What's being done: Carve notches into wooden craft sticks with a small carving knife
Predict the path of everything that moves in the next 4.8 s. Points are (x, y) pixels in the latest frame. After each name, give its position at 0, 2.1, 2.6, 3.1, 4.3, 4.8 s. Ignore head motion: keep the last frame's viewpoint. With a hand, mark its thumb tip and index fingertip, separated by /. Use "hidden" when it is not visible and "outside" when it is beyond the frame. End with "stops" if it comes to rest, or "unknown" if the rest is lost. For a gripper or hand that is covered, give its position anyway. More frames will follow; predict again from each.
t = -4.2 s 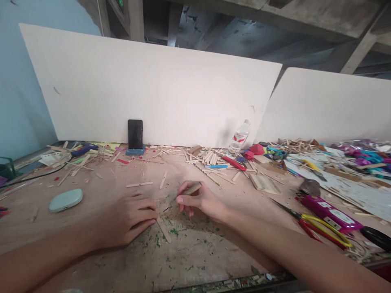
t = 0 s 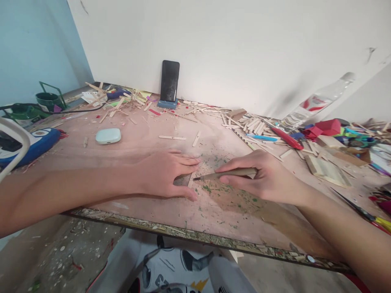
small carving knife: (224, 174) (229, 177) (227, 191) (224, 206) hidden hidden
wooden craft stick: (191, 180) (189, 185) (192, 187) (202, 208) stops
left hand: (195, 198)/(200, 173) (194, 204)/(201, 172) (200, 247)/(209, 212) (187, 241)/(198, 237) (216, 278)/(223, 237) (184, 244)/(198, 243)
right hand: (215, 177)/(213, 179) (229, 174)/(229, 186) unknown

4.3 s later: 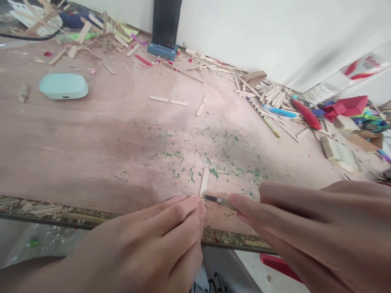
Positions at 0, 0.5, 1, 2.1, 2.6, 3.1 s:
small carving knife: hidden hidden hidden (248, 197) (237, 201) (236, 201)
left hand: (219, 279)/(231, 232) (182, 241)/(198, 235) (192, 241)/(206, 229) (172, 232)/(199, 229) unknown

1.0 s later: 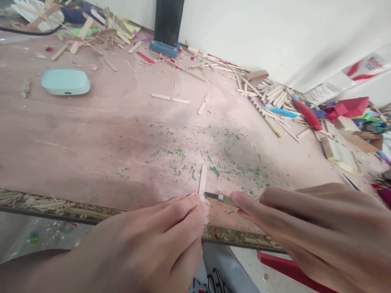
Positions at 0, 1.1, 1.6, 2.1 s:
small carving knife: hidden (249, 195) (237, 199) (236, 199)
left hand: (192, 238)/(206, 226) (173, 228)/(199, 226) unknown

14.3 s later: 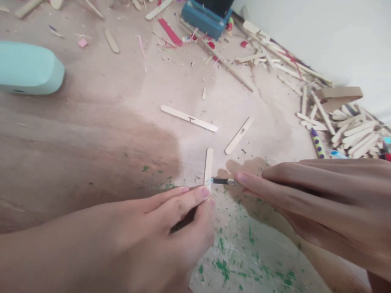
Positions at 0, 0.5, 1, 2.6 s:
small carving knife: (249, 184) (240, 187) (249, 186) hidden
left hand: (170, 269)/(186, 237) (179, 268)/(190, 222) (181, 265)/(202, 228) unknown
right hand: (274, 188)/(235, 183) (263, 184)/(231, 180) (267, 187)/(235, 179) unknown

